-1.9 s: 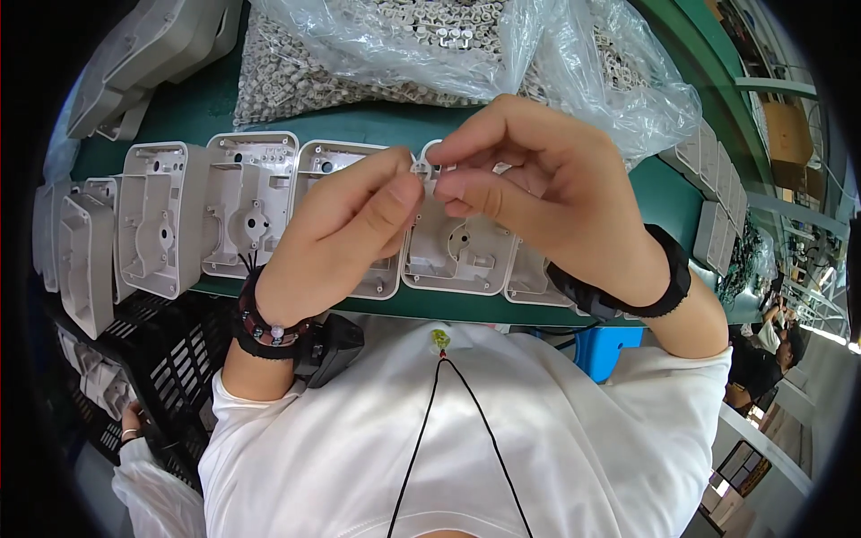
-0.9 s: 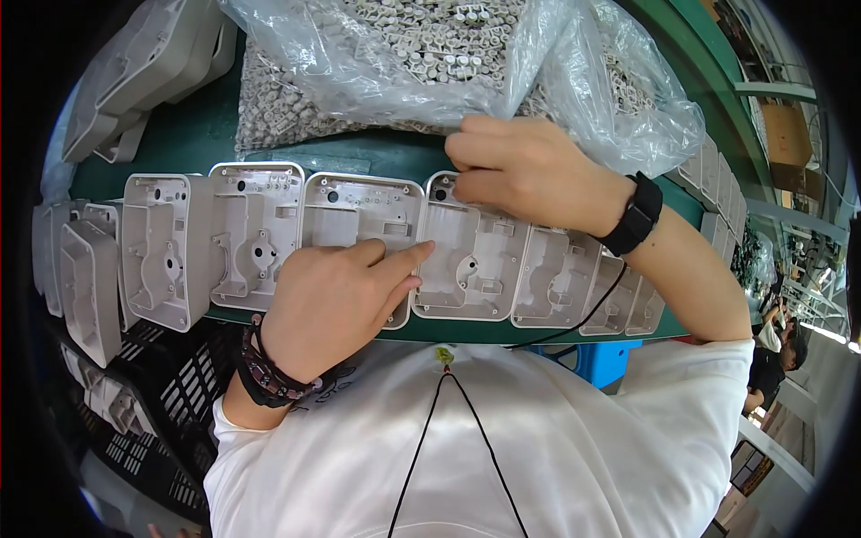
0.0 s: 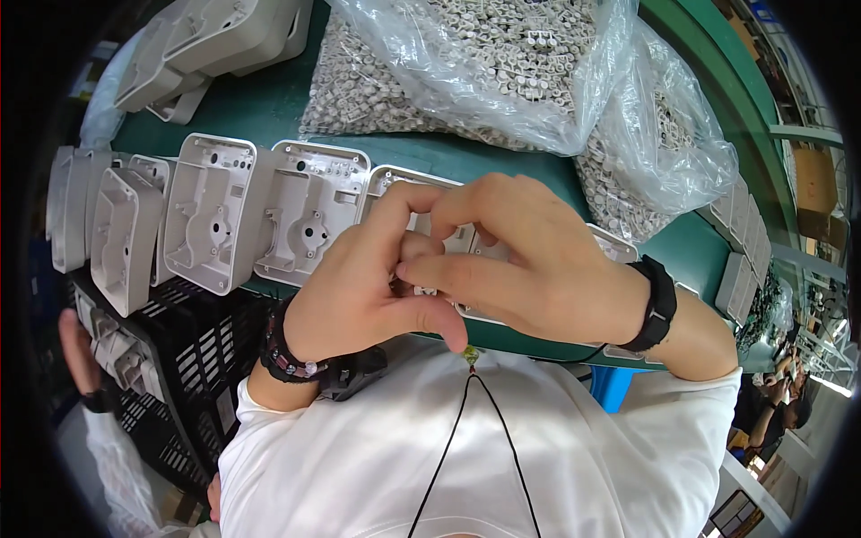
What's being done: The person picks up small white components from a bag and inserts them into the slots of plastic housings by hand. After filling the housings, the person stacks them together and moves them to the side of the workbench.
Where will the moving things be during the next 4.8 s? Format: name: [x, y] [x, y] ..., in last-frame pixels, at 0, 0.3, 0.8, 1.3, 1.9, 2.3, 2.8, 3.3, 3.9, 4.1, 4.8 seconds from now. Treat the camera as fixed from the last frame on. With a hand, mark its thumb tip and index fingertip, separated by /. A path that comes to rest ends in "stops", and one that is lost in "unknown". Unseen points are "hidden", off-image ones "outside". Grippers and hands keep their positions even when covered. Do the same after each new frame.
white plastic housing: [410, 208] [410, 208] [410, 208] [410, 208] [410, 208] [397, 236] [390, 239] [461, 262] [477, 274] [462, 268] [518, 253]
white plastic housing: [509, 267] [509, 267] [509, 267] [509, 267] [509, 267] [509, 267] [509, 267] [547, 268] [600, 293] [584, 287] [731, 291]
white plastic housing: [608, 256] [608, 256] [608, 256] [608, 256] [608, 256] [608, 256] [608, 256] [649, 306] [689, 322] [673, 317] [768, 319]
white plastic housing: [634, 324] [634, 324] [634, 324] [634, 324] [634, 324] [634, 324] [651, 310] [679, 256] [710, 262] stops
white plastic housing: [669, 335] [669, 335] [669, 335] [669, 335] [669, 335] [669, 335] [695, 320] [720, 274] [730, 286] stops
small white round component: [422, 288] [393, 272] [379, 234] hidden hidden hidden hidden hidden hidden hidden hidden
left hand: [470, 320]/[440, 223] [459, 302]/[423, 226] [386, 247]/[375, 231] [374, 254]/[360, 226] [418, 288]/[413, 253] [389, 250]/[361, 237] [393, 255]/[359, 262] [459, 289]/[431, 284] [471, 276]/[437, 269] [428, 229]/[389, 236] [502, 215]/[470, 234]
right hand: [460, 292]/[421, 273] [450, 295]/[408, 269] [412, 253]/[385, 224] [414, 184]/[408, 175] [480, 226]/[432, 207] [730, 318]/[738, 306] [638, 323]/[661, 311] [687, 266]/[695, 261] [597, 321]/[629, 295] [589, 293]/[620, 282] [737, 295]/[746, 301]

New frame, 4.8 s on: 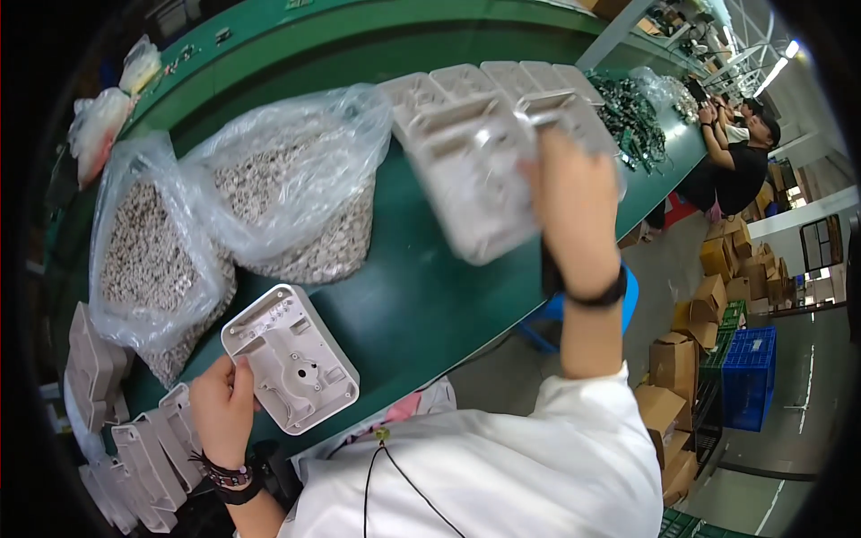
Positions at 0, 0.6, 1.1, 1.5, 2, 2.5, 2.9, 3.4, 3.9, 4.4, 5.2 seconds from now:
white plastic housing: [182, 417] [182, 417] [182, 417] [182, 417] [182, 417] [182, 417] [182, 417] [182, 417] [182, 417] [182, 417] [214, 421]
white plastic housing: [291, 359] [406, 144] [504, 85] stops
white plastic housing: [478, 182] [555, 88] [563, 86] stops
white plastic housing: [565, 137] [586, 83] [596, 92] stops
white plastic housing: [145, 464] [145, 464] [145, 464] [145, 464] [145, 464] [159, 449] [167, 459] [376, 360] [416, 259] [413, 267] [395, 302]
white plastic housing: [135, 489] [135, 489] [135, 489] [135, 489] [135, 489] [144, 494] [150, 497] [286, 393] [360, 328] [361, 334] [346, 342]
white plastic housing: hidden hidden hidden hidden hidden hidden hidden [159, 443] [164, 436] [245, 384] [286, 369]
left hand: [241, 358]/[246, 380] [346, 115]/[328, 151] [479, 73]/[466, 88] [377, 91]/[379, 109] outside/[140, 527] [164, 526]/[168, 526] [155, 519]/[157, 511] [189, 468]/[180, 459] [168, 452]/[163, 457] [284, 399]/[282, 414] [209, 435]/[199, 443]
right hand: [524, 162]/[541, 152] [572, 85]/[578, 77] [575, 225]/[589, 205] [611, 207]/[612, 199] [156, 451]/[137, 462] [150, 466]/[148, 473] [146, 466]/[148, 476] [344, 361]/[340, 361] [414, 313]/[409, 311] [425, 320]/[406, 286] [404, 376]/[400, 344]

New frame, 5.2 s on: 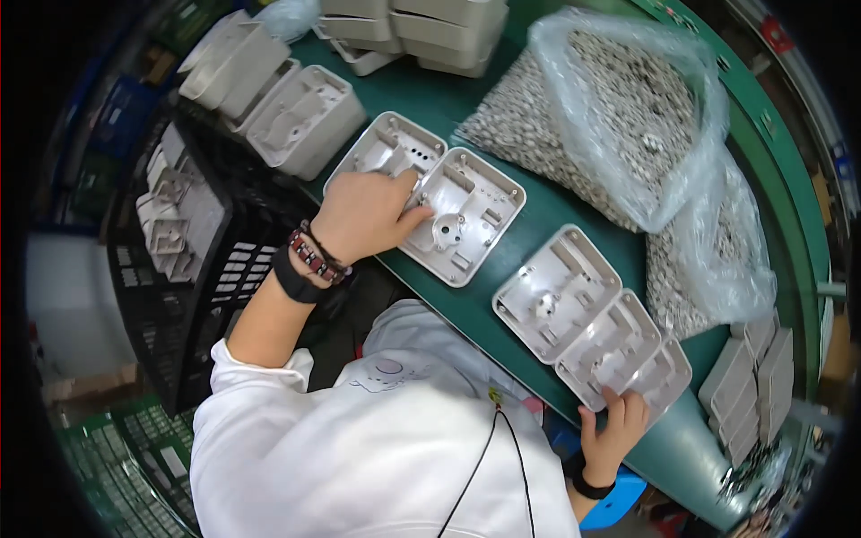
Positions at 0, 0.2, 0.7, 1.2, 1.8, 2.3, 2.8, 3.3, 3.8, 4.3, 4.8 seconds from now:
white plastic housing: [460, 215] [490, 239] [452, 232] [490, 235] [490, 235] [490, 235] [485, 234] [548, 272] [548, 272] [548, 272] [498, 233]
white plastic housing: [659, 381] [667, 376] [663, 381] [649, 392] [649, 392] [649, 392] [649, 386] [668, 412] [668, 412] [668, 412] [649, 394]
white plastic housing: [609, 348] [614, 345] [600, 350] [607, 352] [607, 352] [607, 352] [608, 348] [639, 380] [639, 380] [639, 380] [608, 354]
white plastic housing: [557, 292] [557, 292] [531, 290] [557, 292] [557, 292] [557, 292] [556, 291] [603, 329] [603, 329] [603, 329] [562, 293]
white plastic housing: [386, 159] [430, 173] [397, 157] [419, 177] [419, 177] [419, 177] [421, 179] [480, 211] [480, 211] [480, 211] [437, 175]
white plastic housing: [242, 67] [242, 67] [242, 67] [242, 67] [242, 67] [242, 67] [242, 67] [242, 67] [224, 36] [393, 136] [377, 124]
left hand: [428, 208]/[402, 192] [452, 218]/[427, 206] [411, 204]/[409, 165] [459, 207]/[460, 167] [301, 120]/[314, 115] [385, 152]/[377, 157] [376, 152]/[354, 161] [257, 70]/[247, 67] [221, 54]/[207, 61] [401, 168]/[380, 167] [381, 154]/[367, 162]
right hand: [585, 404]/[611, 389] [590, 409]/[612, 389] [581, 401]/[596, 393] [592, 387]/[612, 378] [627, 375]/[642, 363] [640, 408]/[651, 399] [660, 423]/[655, 408] [682, 457]/[679, 434] [671, 451]/[670, 435] [668, 450]/[667, 436] [652, 428]/[648, 421]

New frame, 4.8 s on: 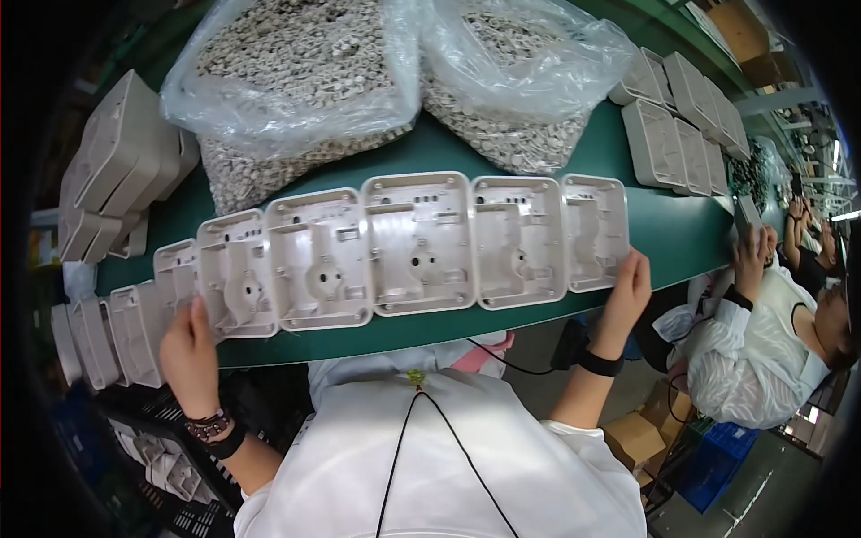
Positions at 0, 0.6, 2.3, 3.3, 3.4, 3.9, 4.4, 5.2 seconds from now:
left hand: [200, 300]/[203, 310] [312, 164]/[340, 175] [544, 285]/[558, 242] [528, 331]/[544, 251] [515, 351]/[536, 283] [504, 360]/[486, 347] [461, 282]/[463, 260] [376, 187]/[426, 176]
right hand: [630, 255]/[621, 251] [385, 290]/[370, 256] [601, 203]/[605, 195] [539, 316]/[527, 317] [522, 335]/[513, 341] [527, 355]/[523, 350] [528, 205]/[517, 194] [447, 270]/[425, 228]

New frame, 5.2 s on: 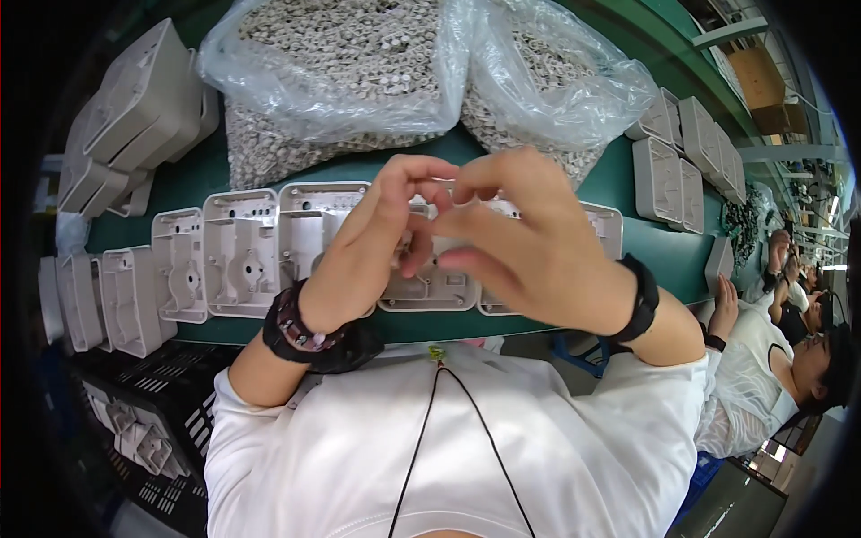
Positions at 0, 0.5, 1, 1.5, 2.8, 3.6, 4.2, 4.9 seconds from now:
left hand: [414, 186]/[453, 182] [304, 141]/[387, 140] [389, 204]/[399, 216] [383, 306]/[380, 270] [276, 224]/[307, 184] [283, 267]/[265, 242] [302, 292]/[278, 253] [133, 305]/[192, 202]
right hand: [461, 272]/[450, 231] [389, 252]/[376, 227] [400, 215]/[403, 203] [422, 221]/[415, 210] [316, 274]/[309, 250] [308, 231]/[304, 220] [348, 234]/[334, 228] [226, 267]/[208, 256]

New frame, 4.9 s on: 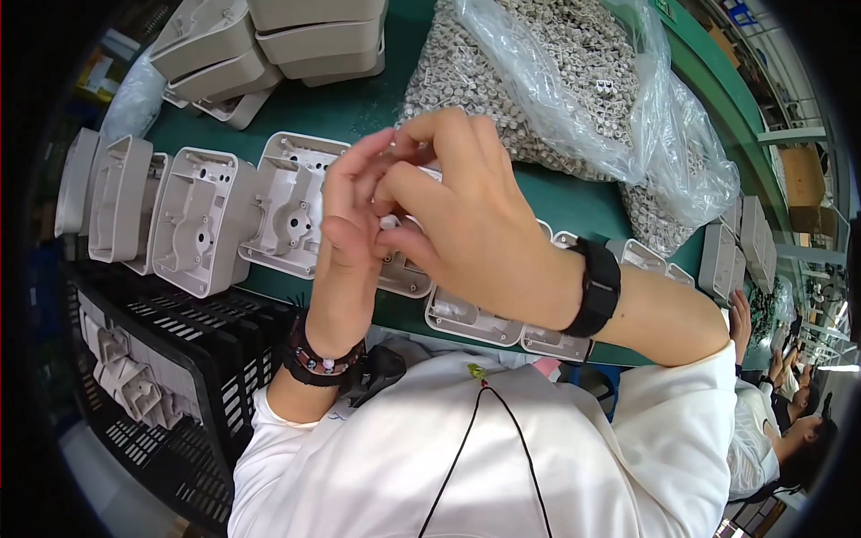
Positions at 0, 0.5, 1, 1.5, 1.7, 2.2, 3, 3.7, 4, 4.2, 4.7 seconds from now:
small white round component: [389, 222] [376, 149] hidden hidden hidden hidden hidden hidden hidden hidden hidden
handful of small white components: hidden hidden hidden hidden hidden hidden hidden hidden [430, 332] [422, 295] [611, 288]
left hand: [306, 219]/[386, 133] [352, 217]/[339, 185] [343, 242]/[344, 197] [336, 243]/[334, 205] [336, 234]/[334, 197] [325, 226]/[323, 192] [334, 221]/[327, 187] [490, 272]/[532, 289] [422, 273]/[462, 280] [414, 224]/[450, 224] [649, 297]/[639, 292]
right hand: [400, 224]/[400, 203] [429, 153]/[398, 143] [395, 176]/[393, 169] [645, 25]/[622, 15] [754, 131]/[746, 126] [558, 83]/[556, 62] [567, 34]/[556, 21] [492, 337]/[490, 326] [421, 348]/[420, 305] [423, 329]/[425, 261] [659, 328]/[674, 235]

